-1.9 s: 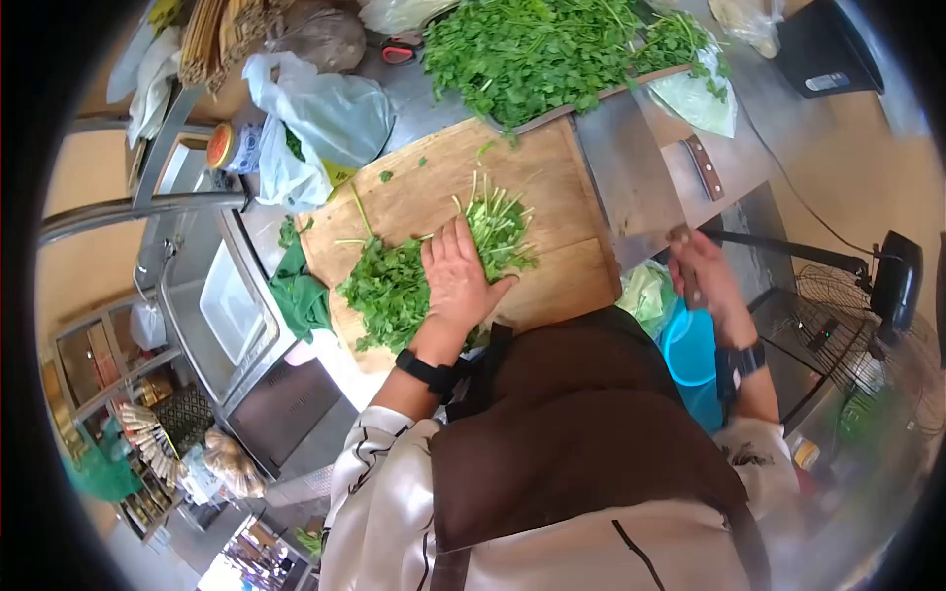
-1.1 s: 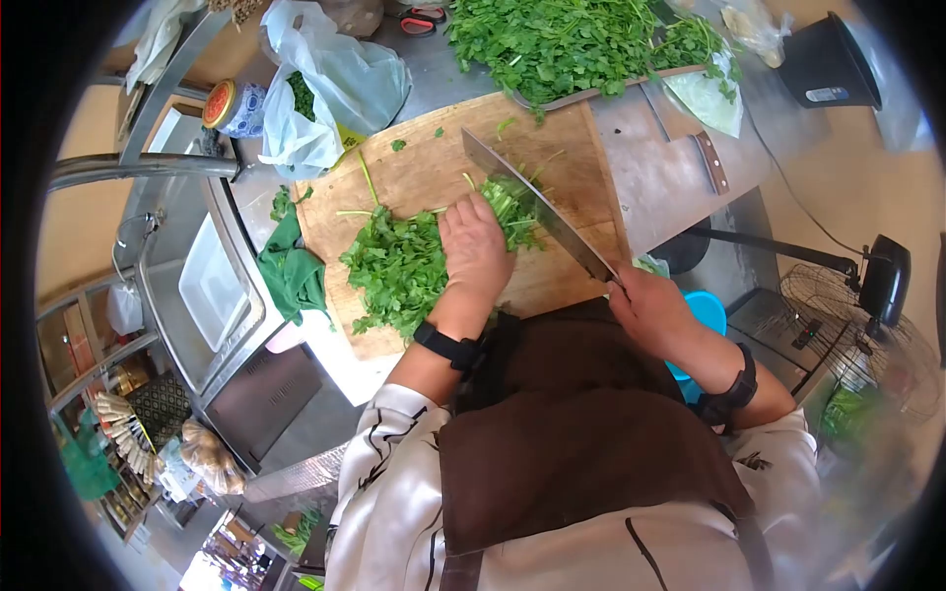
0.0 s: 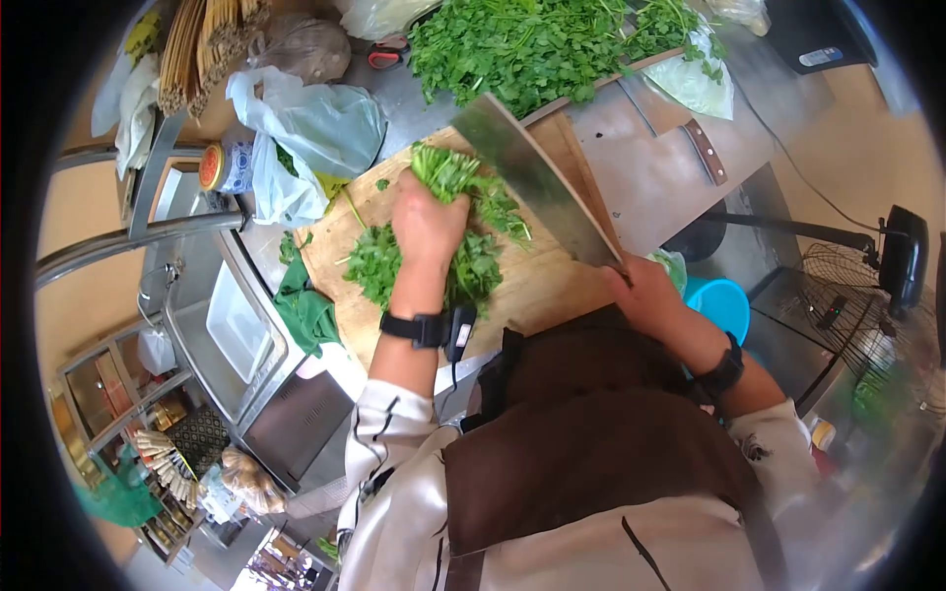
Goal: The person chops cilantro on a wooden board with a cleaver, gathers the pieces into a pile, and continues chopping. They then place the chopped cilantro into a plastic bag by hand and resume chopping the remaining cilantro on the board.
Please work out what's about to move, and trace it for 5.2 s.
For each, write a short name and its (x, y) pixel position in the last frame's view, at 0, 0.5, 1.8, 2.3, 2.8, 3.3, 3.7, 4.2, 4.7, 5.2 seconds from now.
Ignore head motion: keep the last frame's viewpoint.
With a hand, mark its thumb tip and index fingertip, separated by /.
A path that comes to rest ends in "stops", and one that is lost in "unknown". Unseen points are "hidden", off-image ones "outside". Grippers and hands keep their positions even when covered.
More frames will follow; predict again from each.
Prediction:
steel cleaver with wooden handle: (541, 183) (616, 184) (546, 218) (548, 214) (559, 208) (542, 195) (531, 202) (535, 187) stops
bunch of cilantro: (436, 236) (464, 246) (437, 299) (437, 299) (437, 299) (420, 297) (424, 299) (385, 339) (420, 322) (425, 294)
left hand: (461, 196)/(418, 177) (555, 234)/(511, 173) (378, 216)/(370, 211) (417, 203)/(413, 192) (382, 241)/(354, 203) (493, 278)/(432, 220) (399, 245)/(387, 231) (229, 358)/(220, 349) (420, 261)/(391, 261) (475, 264)/(444, 263)
right hand: (604, 271)/(611, 269) (656, 281)/(657, 284) (606, 293)/(614, 289) (606, 285)/(613, 283) (609, 272)/(620, 282) (605, 239)/(619, 249) (597, 226)/(606, 212) (549, 273)/(555, 265) (510, 300)/(525, 309) (480, 267)/(488, 280)

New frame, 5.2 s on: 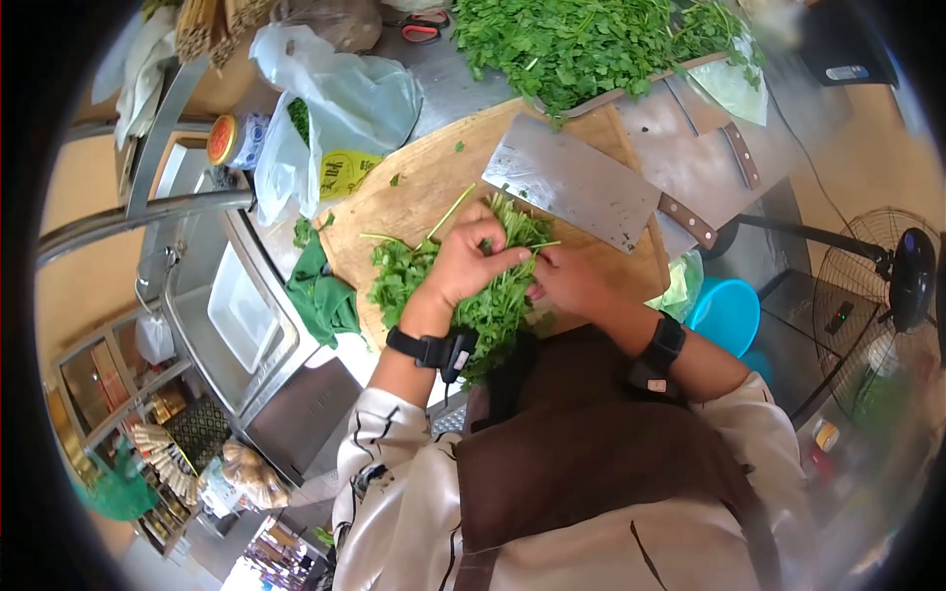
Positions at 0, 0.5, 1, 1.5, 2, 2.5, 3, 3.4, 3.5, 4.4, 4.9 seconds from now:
bunch of cilantro: (466, 284) (450, 276) (440, 295) (435, 295) (439, 300) (444, 295) (468, 283) (467, 279) (467, 279) (436, 298) (478, 289)
left hand: (524, 254)/(492, 252) (525, 256)/(509, 254) (523, 260)/(506, 261) (522, 258)/(505, 258) (518, 256)/(502, 257) (522, 254)/(501, 256) (505, 237)/(486, 242) (487, 222)/(466, 217) (484, 221)/(458, 214) (492, 312)/(479, 296) (462, 198)/(447, 211)
right hand: (524, 257)/(529, 271) (522, 272)/(518, 271) (455, 231)/(429, 227) (437, 214)/(423, 211) (471, 215)/(454, 219) (537, 255)/(556, 252) (550, 233)/(559, 242) (520, 186)/(513, 185) (518, 187)/(513, 186) (465, 220)/(461, 215) (558, 284)/(582, 285)

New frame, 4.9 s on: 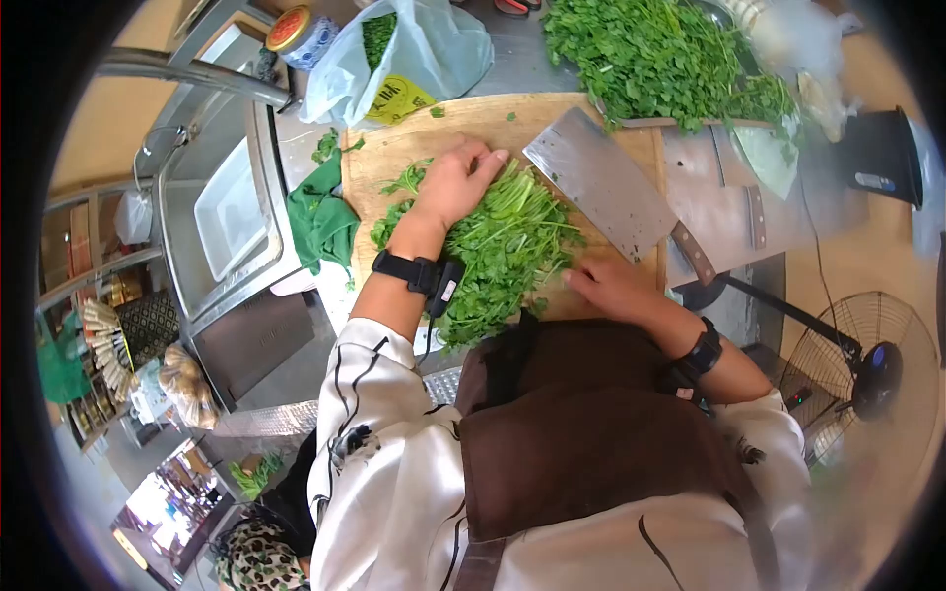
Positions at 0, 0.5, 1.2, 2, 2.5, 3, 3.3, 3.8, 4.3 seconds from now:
steel cleaver with wooden handle: (603, 185) (603, 185) (603, 185) (603, 185) (603, 185) (598, 184) (597, 187) (620, 207) (577, 203)
bunch of cilantro: (491, 251) (488, 254) (490, 256) (500, 257) (493, 257) (483, 260) (484, 261) (479, 263) (474, 266)
left hand: (504, 162)/(484, 170) (546, 237)/(520, 232) (546, 237)/(527, 232) (538, 238)/(528, 232) (546, 239)/(533, 233) stops
right hand: (566, 272)/(585, 281) (543, 230)/(546, 233) (549, 220)/(549, 227) (545, 223)/(549, 225) (565, 233)/(559, 230) (654, 228)/(662, 202) (672, 243)/(671, 215) (676, 282)/(670, 249) (648, 276)/(637, 248)

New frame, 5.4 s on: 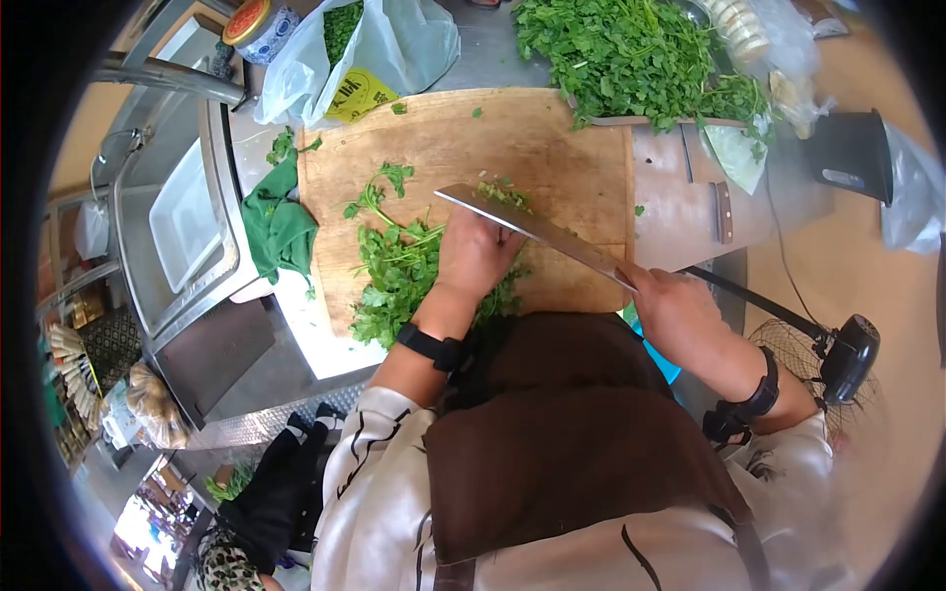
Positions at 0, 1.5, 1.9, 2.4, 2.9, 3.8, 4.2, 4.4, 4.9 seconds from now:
steel cleaver with wooden handle: (535, 233) (498, 202) (513, 221) (531, 235) (523, 228) (512, 229) (501, 218) (508, 227) (513, 234)
right hand: (643, 297)/(627, 265) (585, 253)/(583, 242) (608, 277)/(604, 268) (630, 290)/(624, 277) (624, 286)/(620, 272) (605, 285)/(611, 281) (595, 274)/(604, 271) (610, 285)/(610, 281) (608, 286)/(618, 288)

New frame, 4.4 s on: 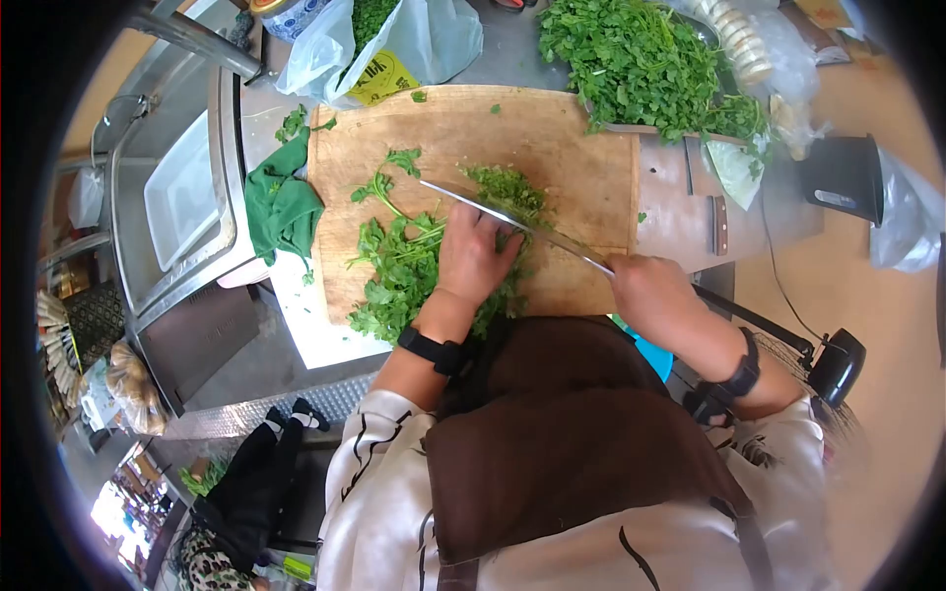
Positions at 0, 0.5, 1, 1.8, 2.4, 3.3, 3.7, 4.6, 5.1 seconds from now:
steel cleaver with wooden handle: (517, 223) (522, 230) (485, 184) (518, 235) (529, 243) (515, 231) (512, 229) (502, 227) (519, 237)
left hand: (515, 238)/(505, 233) (512, 240)/(501, 234) (519, 259)/(504, 233) (514, 257)/(514, 235) stops
right hand: (618, 282)/(617, 279) (617, 282)/(626, 286) (568, 242)/(576, 244) (616, 291)/(614, 283) (637, 304)/(628, 291) (619, 291)/(616, 281) (612, 284)/(619, 283) (604, 285)/(605, 282) (612, 293)/(623, 295)

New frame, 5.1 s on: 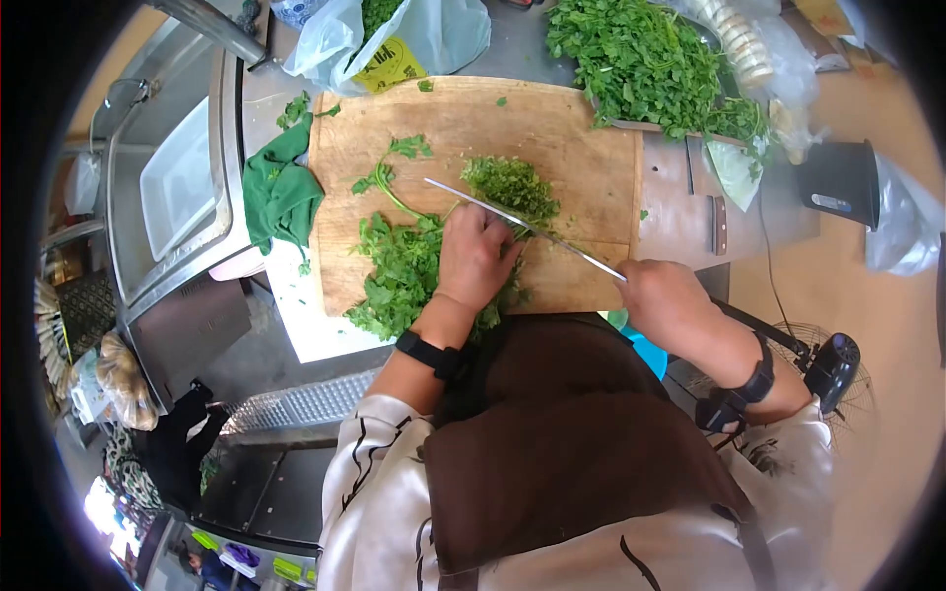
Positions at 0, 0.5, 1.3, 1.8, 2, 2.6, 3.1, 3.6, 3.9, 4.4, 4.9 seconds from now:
steel cleaver with wooden handle: (525, 228) (482, 197) (482, 199) (495, 218) (474, 206) (468, 208) (481, 216) (515, 241) (479, 209) (494, 230) (536, 155)
left hand: (514, 245)/(505, 242) (516, 251)/(500, 250) (510, 263)/(501, 255) (507, 257)/(497, 251) stops
right hand: (618, 286)/(628, 288) (573, 247)/(577, 248) (575, 250)/(578, 249) (590, 275)/(597, 276) (575, 253)/(575, 251) (568, 253)/(566, 249) (574, 268)/(582, 268) (612, 295)/(624, 297) (563, 260)/(578, 262) (585, 285)/(597, 289) (591, 228)/(606, 245)

